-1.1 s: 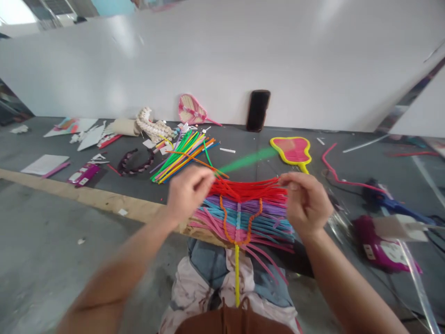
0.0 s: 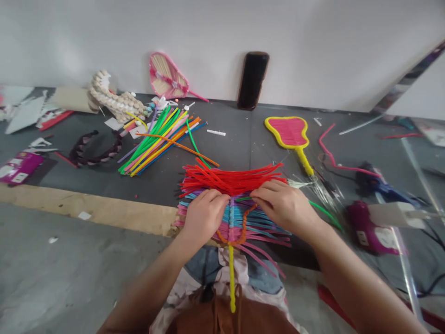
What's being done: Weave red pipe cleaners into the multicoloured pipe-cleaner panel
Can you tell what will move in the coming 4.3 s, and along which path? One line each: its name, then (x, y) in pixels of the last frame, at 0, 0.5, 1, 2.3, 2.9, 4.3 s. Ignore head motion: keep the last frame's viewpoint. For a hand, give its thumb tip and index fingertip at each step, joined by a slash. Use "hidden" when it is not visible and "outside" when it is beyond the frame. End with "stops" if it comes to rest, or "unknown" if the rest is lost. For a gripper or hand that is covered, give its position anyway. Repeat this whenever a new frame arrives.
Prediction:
green pipe cleaner: (310, 202) (306, 203) (302, 203) (314, 221) (321, 228) (309, 226)
left hand: (225, 201)/(229, 199) (227, 199)/(228, 198) (226, 199)/(229, 199) (225, 199)/(228, 201) (226, 199)/(227, 201) (183, 140)/(186, 134)
right hand: (256, 195)/(252, 197) (253, 195)/(251, 198) (249, 196)/(248, 200) (254, 198)/(251, 204) (254, 202)/(250, 206) (248, 202)/(240, 206)

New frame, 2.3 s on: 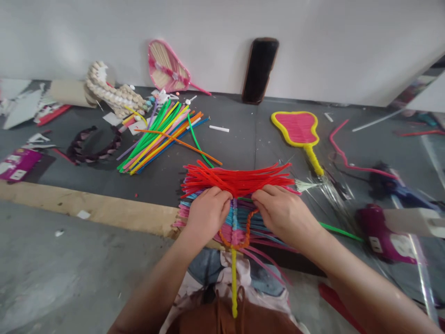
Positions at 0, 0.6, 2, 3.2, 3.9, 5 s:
green pipe cleaner: (325, 226) (333, 235) (318, 231) (321, 229) stops
left hand: (228, 200)/(231, 201) (229, 199)/(230, 202) (184, 137)/(187, 130) (226, 197)/(229, 198) (228, 198)/(229, 201) (230, 198)/(231, 199)
right hand: (260, 200)/(256, 205) (259, 204)/(254, 207) (252, 203)/(243, 206) (253, 201)/(248, 206) stops

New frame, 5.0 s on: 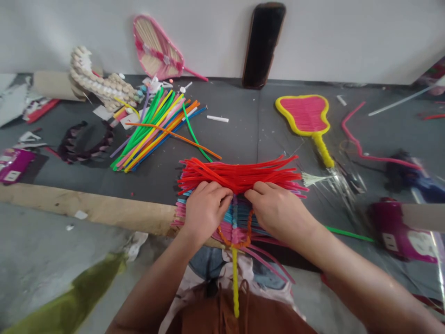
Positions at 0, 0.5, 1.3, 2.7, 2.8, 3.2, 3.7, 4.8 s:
green pipe cleaner: (332, 230) (329, 229) (323, 225) (329, 230) (328, 231) (322, 228) (336, 235) (340, 238)

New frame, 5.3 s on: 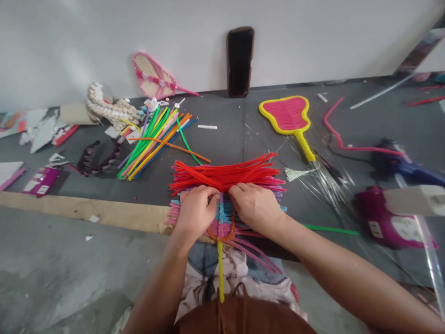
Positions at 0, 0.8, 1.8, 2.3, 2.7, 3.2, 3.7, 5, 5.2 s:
green pipe cleaner: (314, 227) (311, 230) (212, 192) (208, 204) (228, 195) (231, 194) (232, 191) (209, 198) (221, 193)
left hand: (216, 196)/(220, 198) (213, 196)/(217, 199) (192, 188)/(196, 190) (190, 189)/(192, 180) (199, 218)/(198, 206) (193, 219)/(195, 206) (187, 209)/(191, 208) (192, 204)/(191, 183) (197, 203)/(191, 177)
right hand: (234, 195)/(233, 198) (232, 198)/(232, 199) (237, 199)/(239, 200) (231, 191)/(235, 192) (281, 182)/(277, 180) (279, 194)/(277, 193) (248, 190)/(247, 178) (229, 187)/(229, 189) (228, 192)/(225, 189)

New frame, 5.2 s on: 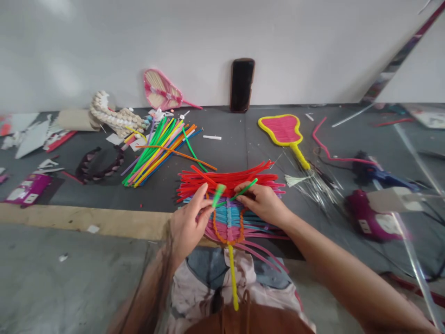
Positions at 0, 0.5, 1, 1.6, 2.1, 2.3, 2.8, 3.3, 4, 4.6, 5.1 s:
green pipe cleaner: (233, 197) (229, 182) (228, 186) (234, 186) (238, 195) (239, 196) (232, 189) (290, 168) (246, 196) (243, 196) (239, 198)
left hand: (211, 206)/(206, 182) (222, 190)/(228, 186) (220, 194)/(226, 188) (223, 192)/(231, 182) (221, 201)/(224, 198) (223, 200)/(225, 199) (220, 208)/(224, 203) (220, 207)/(223, 202) (224, 200)/(226, 198) stops
right hand: (237, 196)/(234, 193) (240, 189)/(239, 192) (235, 196)/(234, 198) (235, 192)/(235, 194) (238, 198)/(236, 201) (242, 197)/(240, 201) (240, 194)/(238, 196) (295, 158)/(291, 160) (260, 195)/(255, 196) (255, 195)/(251, 199) (250, 197)/(253, 204)

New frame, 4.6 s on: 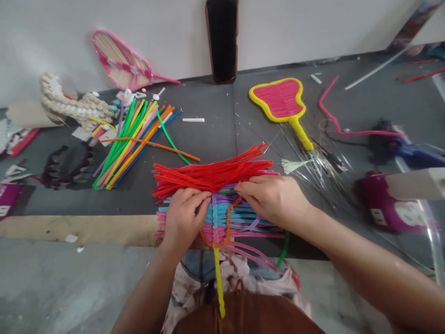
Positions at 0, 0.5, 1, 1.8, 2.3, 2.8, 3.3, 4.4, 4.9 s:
green pipe cleaner: (231, 192) (226, 194) (283, 254) (282, 258) (283, 261) (277, 260) stops
right hand: (243, 191)/(241, 194) (238, 193)/(243, 200) (227, 194)/(226, 196) (233, 192)/(234, 196) (234, 193)/(233, 196) (240, 193)/(240, 197) (239, 193)/(236, 194) (233, 193)/(233, 195) (232, 196)/(232, 198)

